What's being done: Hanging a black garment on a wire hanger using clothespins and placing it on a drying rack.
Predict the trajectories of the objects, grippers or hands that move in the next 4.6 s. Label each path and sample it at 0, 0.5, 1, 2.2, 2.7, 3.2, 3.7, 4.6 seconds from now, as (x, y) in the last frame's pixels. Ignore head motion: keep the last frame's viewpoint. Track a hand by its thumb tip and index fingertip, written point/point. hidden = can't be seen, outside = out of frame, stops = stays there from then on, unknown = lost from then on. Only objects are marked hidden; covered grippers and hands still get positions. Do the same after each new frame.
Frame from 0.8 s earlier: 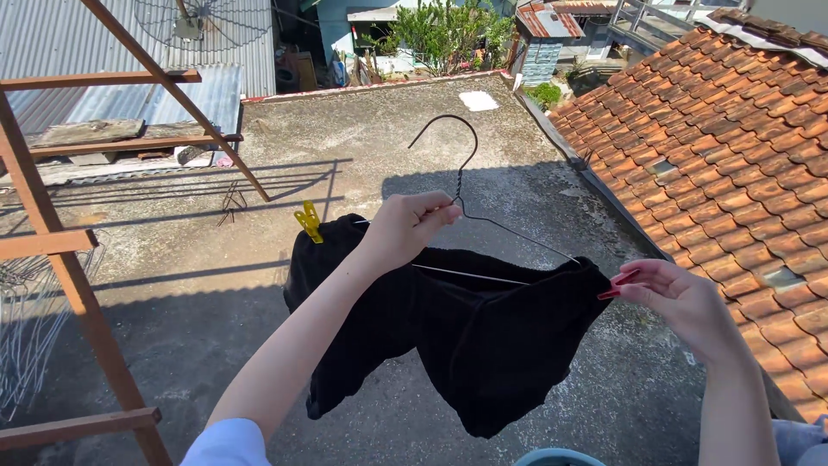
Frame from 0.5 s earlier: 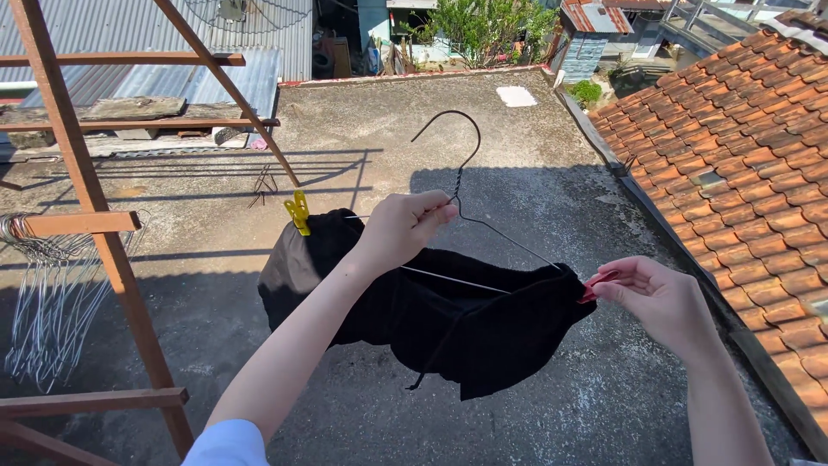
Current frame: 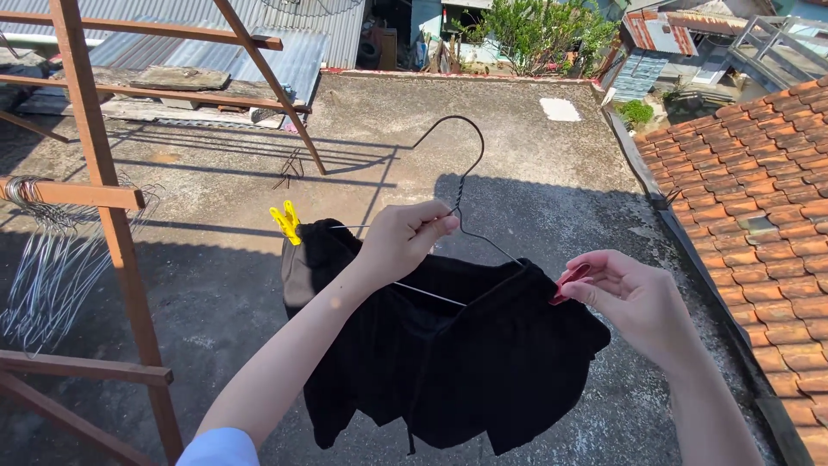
black shorts: (440, 343) (485, 313) (496, 298) (514, 319) (502, 324) (491, 335) (487, 336) (425, 256)
wire hanger: (458, 227) (463, 194) (492, 202) (468, 259) (463, 263) (462, 271) (452, 263) (415, 193)
red clothespin: (569, 283) (605, 251) (581, 239) (552, 237) (563, 254) (549, 271) (536, 261) (499, 197)
yellow clothespin: (287, 223) (320, 216) (339, 215) (347, 312) (333, 303) (328, 304) (337, 314) (294, 227)
left hand: (455, 225)/(448, 228) (461, 188)/(453, 197) (489, 199)/(482, 207) (507, 259)/(526, 248) (497, 270)/(519, 261) (490, 281)/(512, 273) (484, 271)/(502, 263) (431, 167)/(430, 174)
right hand: (573, 288)/(569, 272) (607, 252)/(598, 239) (578, 238)/(572, 229) (554, 240)/(542, 228) (565, 253)/(557, 247) (542, 280)/(542, 274) (548, 280)/(534, 270) (505, 206)/(501, 191)

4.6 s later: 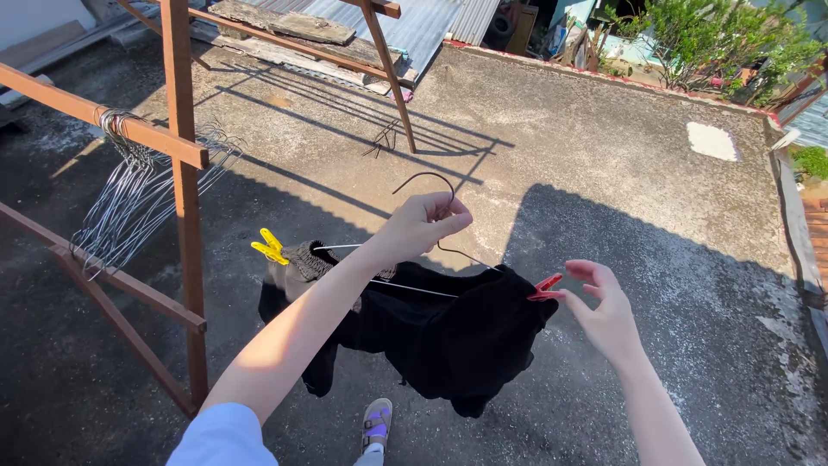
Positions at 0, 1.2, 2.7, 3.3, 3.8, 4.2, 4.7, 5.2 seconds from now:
black shorts: (420, 330) (376, 128) (133, 25) outside outside outside outside outside
wire hanger: (437, 243) (362, 105) outside outside outside outside outside outside
red clothespin: (545, 289) (434, 96) hidden outside outside outside outside outside
yellow clothespin: (270, 247) (282, 83) (34, 18) outside outside outside outside outside
left hand: (467, 219)/(466, 224) (285, 104)/(279, 93) outside outside outside outside outside outside
right hand: (555, 293)/(557, 270) (371, 80)/(377, 87) outside outside outside outside outside outside

